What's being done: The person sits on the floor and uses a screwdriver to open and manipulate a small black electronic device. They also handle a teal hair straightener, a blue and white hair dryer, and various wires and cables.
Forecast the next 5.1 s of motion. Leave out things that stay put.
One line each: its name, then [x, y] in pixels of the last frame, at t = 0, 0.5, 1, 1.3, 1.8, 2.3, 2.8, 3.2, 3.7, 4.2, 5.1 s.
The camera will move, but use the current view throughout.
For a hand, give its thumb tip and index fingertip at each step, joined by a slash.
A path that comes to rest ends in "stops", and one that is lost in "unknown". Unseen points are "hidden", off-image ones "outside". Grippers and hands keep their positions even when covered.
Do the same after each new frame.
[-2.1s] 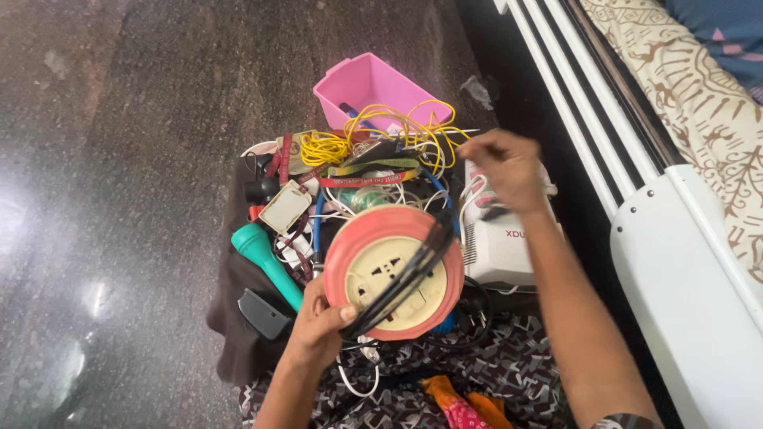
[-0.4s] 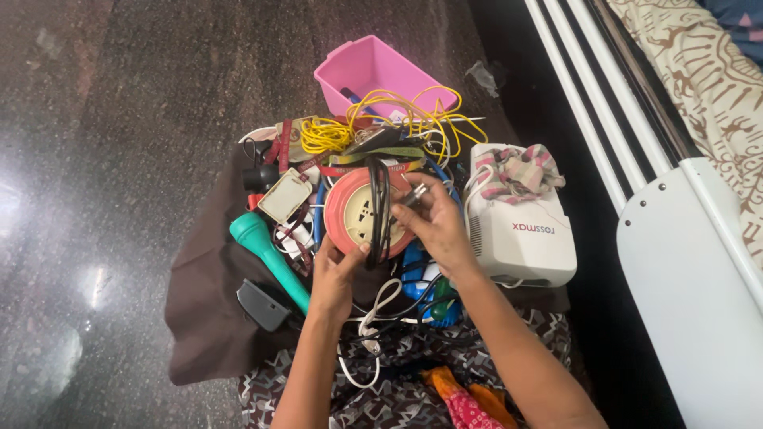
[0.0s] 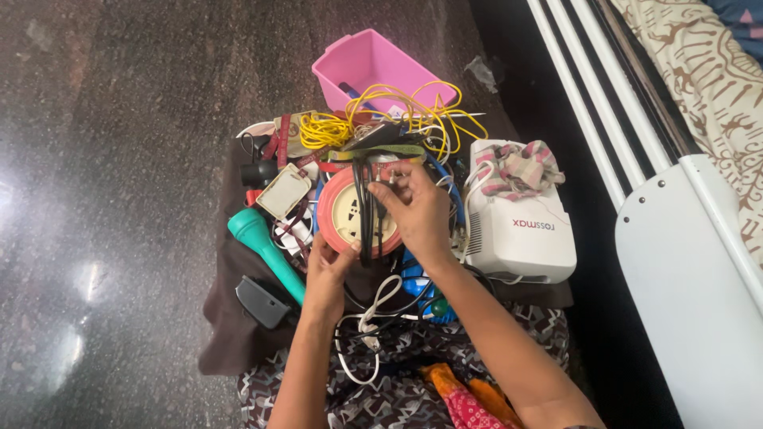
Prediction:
round pink extension reel with black cord: [361, 212] [355, 209] [360, 213] [357, 216] [359, 213] [358, 217] [356, 217] [354, 220] [356, 219] [361, 219] [378, 201]
left hand: [357, 245]/[344, 220] [371, 227]/[348, 213] [365, 224]/[360, 219] [369, 223]/[361, 215] [368, 221]/[359, 214] [363, 220]/[359, 215] [365, 223]/[351, 207] [369, 227]/[348, 204] [368, 234]/[348, 207] [364, 241]/[346, 212] [366, 340]/[357, 315]
right hand: [375, 189]/[389, 172] [367, 199]/[374, 177] [367, 204]/[380, 196] [366, 209]/[370, 194] [370, 222]/[371, 195] [380, 225]/[378, 197] [382, 227]/[368, 202] [376, 225]/[363, 206] [367, 227]/[364, 210] [372, 223]/[394, 169] [401, 194]/[409, 168]

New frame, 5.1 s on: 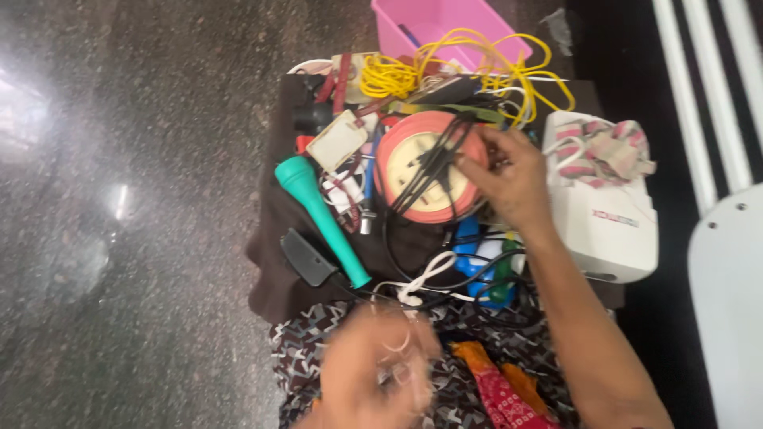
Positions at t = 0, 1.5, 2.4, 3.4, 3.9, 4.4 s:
round pink extension reel with black cord: [430, 167] [318, 64] [277, 199] [356, 163] [321, 194] [317, 192]
teal flashlight: [322, 217] [322, 217] [358, 263] [274, 229] [266, 238] [383, 166]
small black electronic device with cord: [308, 259] [332, 233] hidden [301, 266] [296, 271] [371, 216]
left hand: [412, 321]/[406, 294] [356, 235]/[299, 194] [340, 242]/[319, 222] [270, 230]/[245, 215] [273, 244]/[222, 240] [393, 204]/[360, 173]
right hand: [460, 162]/[472, 133] [362, 50]/[366, 44] [321, 178]/[317, 174] [381, 157]/[393, 131] [329, 191]/[357, 179] [390, 232]/[392, 211]

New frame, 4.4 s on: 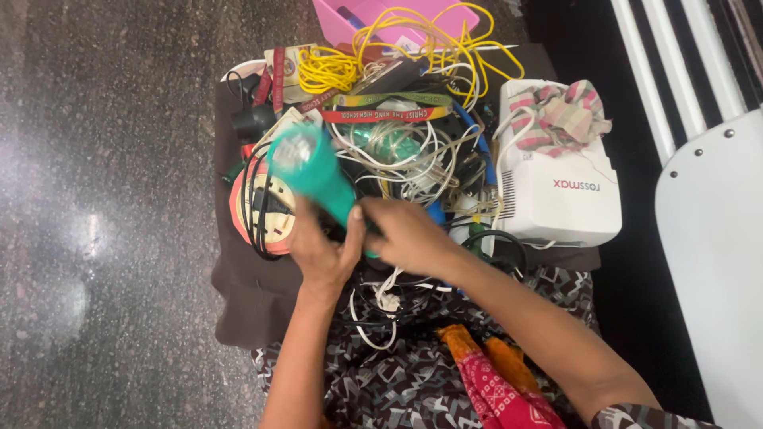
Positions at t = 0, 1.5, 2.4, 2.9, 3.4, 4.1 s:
small black electronic device with cord: [334, 224] [313, 232] [265, 187] [354, 165] [312, 142] [336, 202]
left hand: [356, 206]/[314, 181] [323, 237]/[308, 214] [275, 212]/[269, 180] [380, 166]/[333, 139] [335, 153]/[304, 140] [344, 204]/[311, 188]
right hand: [360, 234]/[359, 212] [527, 182]/[529, 159] [437, 316]/[432, 257] [550, 62]/[550, 49] [434, 32]/outside [472, 225]/[449, 216]

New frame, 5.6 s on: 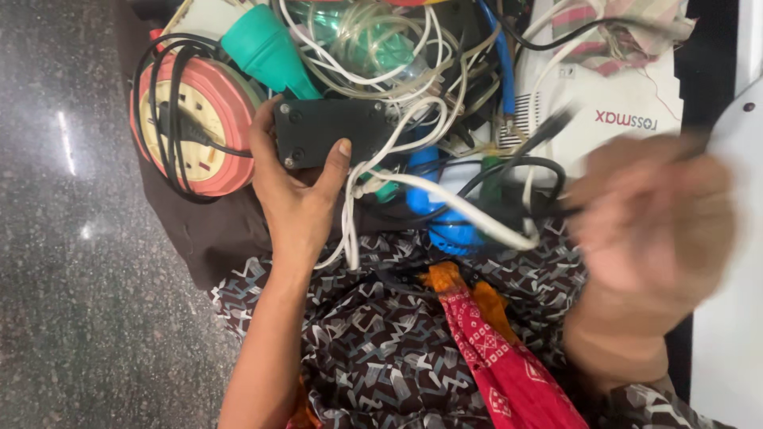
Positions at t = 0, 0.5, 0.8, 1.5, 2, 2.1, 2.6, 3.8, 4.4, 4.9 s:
small black electronic device with cord: [334, 133] [312, 130] [177, 121] [356, 135] [350, 112] [349, 107] [368, 131] [371, 97] [367, 123] [350, 121]
pink striped cloth: [620, 30] [620, 30] [620, 30] [739, 5] [557, 224] [547, 211] [540, 188] [556, 195] [576, 189] [601, 192]
left hand: [346, 143]/[280, 98] [316, 137]/[252, 100] [200, 147]/[165, 108] [316, 144]/[320, 102] [384, 170]/[302, 94] [386, 175]/[299, 95] [355, 161]/[322, 95] [375, 143]/[316, 59] [372, 146]/[386, 112] [318, 112]/[345, 97]
right hand: [578, 205]/[546, 203] [565, 36]/[548, 31] [655, 19]/[652, 21] outside [359, 145]/[326, 111] [369, 168]/[334, 130] [490, 88]/[481, 60] [469, 90]/[467, 60] [402, 98]/[379, 86] [404, 127]/[384, 110]

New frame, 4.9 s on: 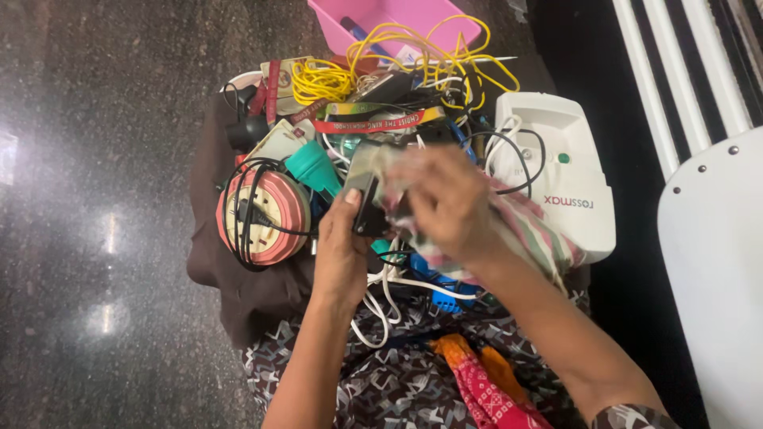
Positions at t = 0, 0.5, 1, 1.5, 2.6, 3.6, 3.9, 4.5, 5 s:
small black electronic device with cord: [367, 200] [335, 171] [353, 208] [341, 167] [353, 154] [304, 127] [404, 208] [356, 152] [365, 181]
pink striped cloth: [489, 220] [550, 269] stops
left hand: [347, 194]/[365, 186] [318, 195]/[344, 176] [376, 246]/[357, 189] [356, 182]/[319, 149] [355, 192]/[338, 140] [332, 153]/[282, 111] [384, 242]/[371, 174] [371, 182]/[322, 137] [368, 209]/[337, 158]
right hand: [397, 199]/[383, 188] [451, 176]/[455, 136] [395, 141]/[383, 105] [383, 181]/[368, 158] [436, 167]/[402, 148] [389, 194]/[381, 171] [406, 140]/[401, 135] [411, 191]/[410, 171] [424, 215]/[421, 192]

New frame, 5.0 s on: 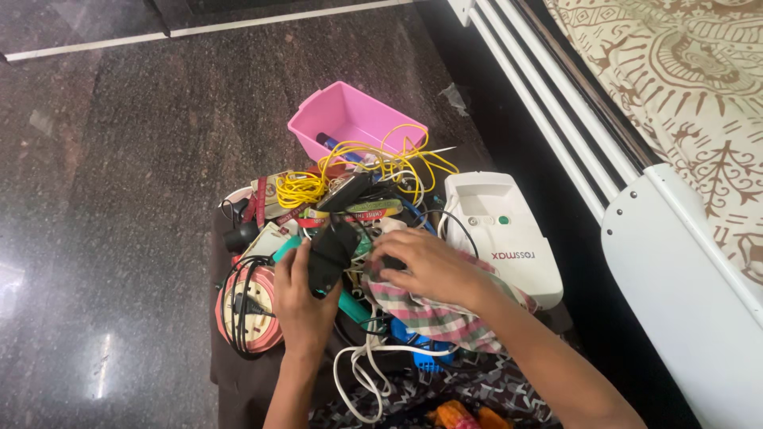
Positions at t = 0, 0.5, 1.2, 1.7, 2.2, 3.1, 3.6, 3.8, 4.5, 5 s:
small black electronic device with cord: [330, 255] [353, 272] [263, 247] [306, 253] [315, 262] [316, 259] [314, 257] [311, 260] [315, 262] [322, 266]
green-handled screwdriver: hidden hidden hidden hidden hidden [460, 335] [460, 335] [503, 334] [676, 331] [556, 256]
left hand: [337, 278]/[303, 239] [351, 304]/[332, 242] [285, 269]/[244, 247] [319, 269]/[284, 255] [332, 277]/[292, 257] [333, 280]/[294, 258] [330, 278]/[290, 255] [328, 280]/[288, 256] [330, 282]/[291, 257] [332, 287]/[294, 262]
right hand: [380, 277]/[377, 258] [387, 267]/[360, 233] [478, 155]/[458, 142] [472, 384]/[462, 368] [471, 312]/[469, 301] [407, 412]/[410, 402] [431, 414]/[431, 401] [453, 355]/[447, 335] outside/[753, 347] [646, 253]/[632, 254]

